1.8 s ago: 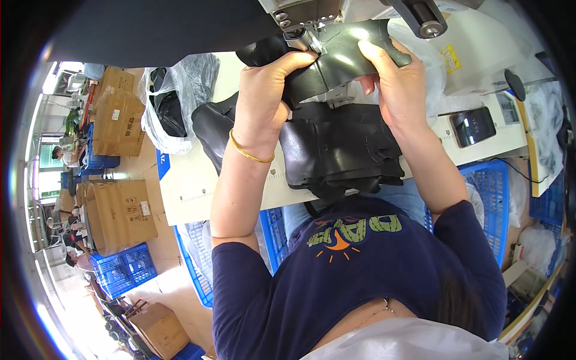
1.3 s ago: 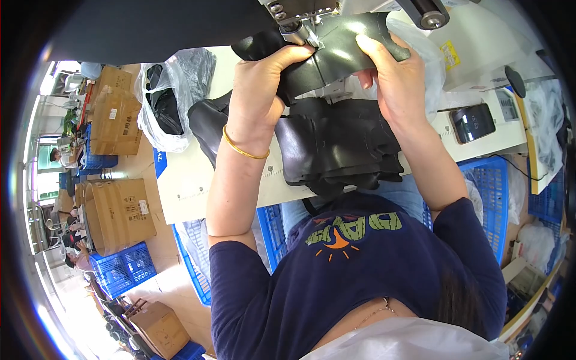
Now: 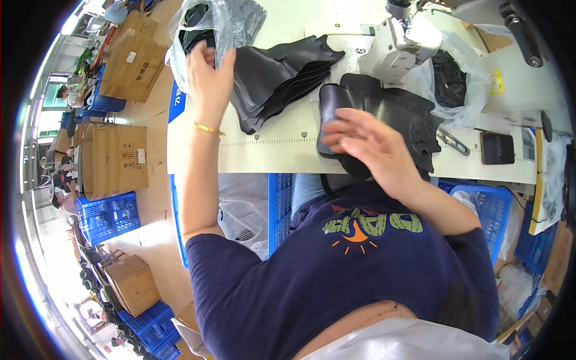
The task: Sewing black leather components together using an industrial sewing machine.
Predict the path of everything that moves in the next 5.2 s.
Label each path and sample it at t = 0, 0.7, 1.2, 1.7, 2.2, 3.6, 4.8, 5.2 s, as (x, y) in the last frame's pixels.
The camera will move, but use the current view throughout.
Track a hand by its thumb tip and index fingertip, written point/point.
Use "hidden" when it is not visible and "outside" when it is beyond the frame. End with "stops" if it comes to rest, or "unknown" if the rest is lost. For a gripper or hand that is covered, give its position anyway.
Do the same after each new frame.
black leather shoe upper: (281, 63) (254, 102) hidden hidden hidden hidden hidden hidden
stack of black leather uppers: (275, 83) (247, 125) (317, 140) (485, 236) (467, 258) hidden hidden hidden
black leather shoe upper: (383, 110) (383, 110) (383, 110) (383, 110) (383, 110) (383, 118) (384, 124) (370, 108)
left hand: (233, 51)/(209, 44) (248, 85)/(260, 97) (234, 159)/(222, 125) (475, 211)/(486, 204) (462, 263)/(472, 239) (314, 103)/(301, 95) (360, 127)/(342, 93) (352, 130)/(325, 102)
right hand: (347, 141)/(336, 116) (274, 95)/(276, 83) (285, 161)/(368, 85) (478, 228)/(489, 219) (471, 256)/(465, 250) (421, 160)/(440, 132) (448, 64)/(448, 57) (393, 143)/(386, 139)

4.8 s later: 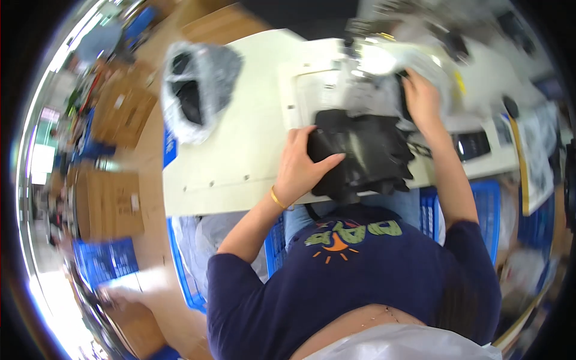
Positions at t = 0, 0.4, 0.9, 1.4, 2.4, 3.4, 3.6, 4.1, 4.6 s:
black leather shoe upper: (358, 148) (345, 136) (339, 154) (341, 153) (343, 143) (337, 125) (316, 122) (354, 138) (357, 141)
small black leather tab: hidden hidden (366, 148) (376, 131) (348, 140) hidden hidden (360, 139) (359, 142)
left hand: (335, 156)/(315, 128) (328, 159)/(300, 138) (315, 151)/(300, 133) (330, 154)/(330, 148) (343, 146)/(342, 147) (326, 121)/(328, 114) (315, 112)/(320, 100) (352, 141)/(348, 132) (345, 133)/(345, 126)
right hand: (407, 79)/(407, 73) (363, 165)/(356, 162) (373, 148)/(368, 151) (377, 131)/(379, 140) (355, 142)/(354, 148) (345, 156)/(347, 137) (344, 148)/(345, 128) (370, 142)/(368, 133) (370, 144)/(370, 134)

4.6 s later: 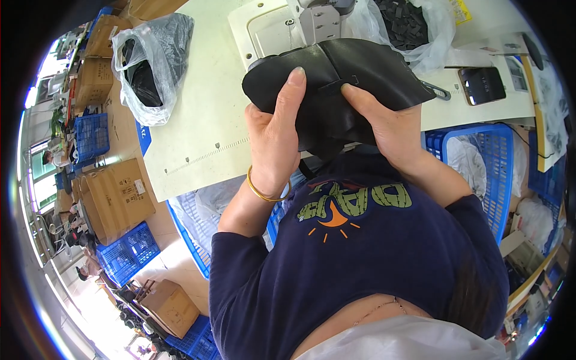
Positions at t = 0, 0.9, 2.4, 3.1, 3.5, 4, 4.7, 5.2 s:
black leather shoe upper: (337, 83) (338, 78) outside outside outside (334, 35) (328, 46) (325, 47)
small black leather tab: (334, 86) (333, 83) outside hidden hidden (312, 42) (329, 53) (325, 55)
left hand: (309, 78)/(309, 69) (319, 78)/(316, 66) outside outside outside (295, 46)/(301, 32) (320, 60)/(311, 39) (310, 58)/(302, 42)
right hand: (349, 87)/(348, 74) (352, 85)/(349, 71) outside outside outside (364, 32)/(357, 23) (346, 61)/(343, 45) (340, 64)/(336, 51)

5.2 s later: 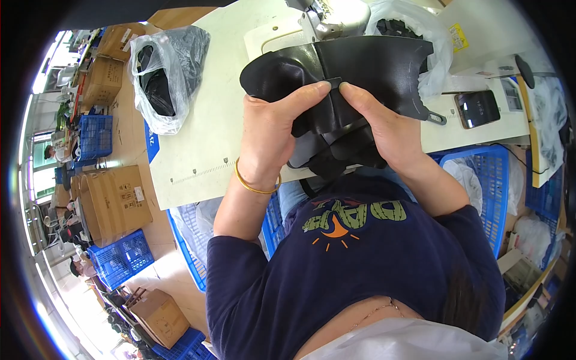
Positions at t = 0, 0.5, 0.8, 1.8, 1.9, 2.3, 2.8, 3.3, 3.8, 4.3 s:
black leather shoe upper: (335, 76) (329, 48) (328, 23) (325, 18) (324, 18) (327, 22) (323, 28) (311, 34) (330, 32) (319, 36)
small black leather tab: (334, 83) (323, 51) (322, 21) hidden hidden hidden (322, 13) (308, 23) (330, 23) (315, 28)
left hand: (321, 85)/(316, 70) (311, 51)/(309, 42) (309, 19)/(307, 12) (301, 15)/(300, 9) (301, 16)/(301, 10) (267, 10)/(277, 5) (245, 56)/(259, 55) (263, 45)/(266, 37) (308, 19)/(306, 12) (304, 33)/(304, 29)
right hand: (347, 92)/(345, 80) (373, 45)/(366, 46) (371, 14)/(363, 15) (361, 10)/(359, 12) (362, 9)/(359, 12) (374, 6)/(365, 14) (414, 18)/(401, 25) (402, 24)/(392, 30) (421, 99)/(425, 89) (439, 115)/(440, 106)

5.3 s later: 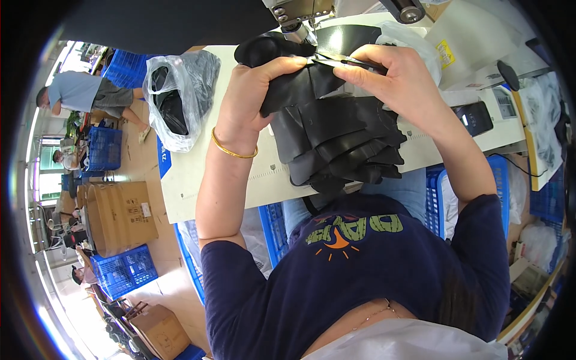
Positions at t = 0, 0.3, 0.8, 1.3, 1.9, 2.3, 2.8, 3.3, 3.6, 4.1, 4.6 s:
black leather shoe upper: (311, 65) (317, 65) (318, 83) (313, 84) (313, 84) (237, 123) (241, 142) (241, 141) (235, 151) stops
metal thread snips: (344, 61) (383, 62) (372, 80) (347, 76) (341, 65) (429, 115) (434, 125) (433, 127) (432, 125) (425, 128) (422, 127)
small black leather tab: (311, 60) (311, 64) (312, 71) (312, 79) (313, 80) (235, 123) (237, 150) stops
left hand: (297, 60)/(298, 51) (308, 65)/(306, 56) (305, 87)/(301, 77) (301, 84)/(302, 72) (295, 84)/(300, 76) (225, 126)/(226, 120) (216, 147)/(205, 140) (234, 154)/(232, 142) (274, 126)/(272, 124) (297, 122)/(267, 118) (300, 120)/(273, 128)
right hand: (342, 74)/(357, 70) (366, 73)/(392, 76) (353, 85)/(372, 81) (344, 86)/(362, 75) (341, 73)/(355, 75) (419, 116)/(424, 113) (424, 128)/(430, 123) (421, 129)/(428, 124) (422, 129)/(430, 122) (420, 134)/(429, 126) (397, 142)/(406, 121)

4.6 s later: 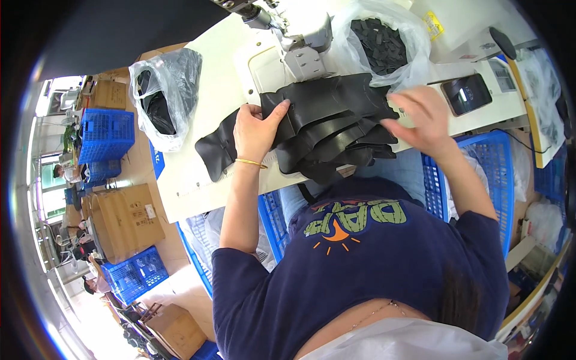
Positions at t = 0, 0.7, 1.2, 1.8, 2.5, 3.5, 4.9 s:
black leather shoe upper: (317, 101) (310, 106) (322, 107) (319, 110) (307, 111) (327, 112) (304, 55)
small black leather tab: hidden hidden hidden (353, 60) hidden (325, 115) (295, 59)
left hand: (286, 106)/(260, 117) (280, 104)/(253, 101) (293, 107)/(268, 104) (294, 108)/(295, 108) (299, 105)/(297, 97) (312, 115)/(307, 104) (285, 64)/(282, 52)
right hand: (388, 118)/(394, 95) (361, 113)/(356, 105) (376, 55)/(377, 49) (367, 62)/(364, 58) (351, 122)/(354, 128) (337, 121)/(336, 108) (339, 35)/(335, 44)

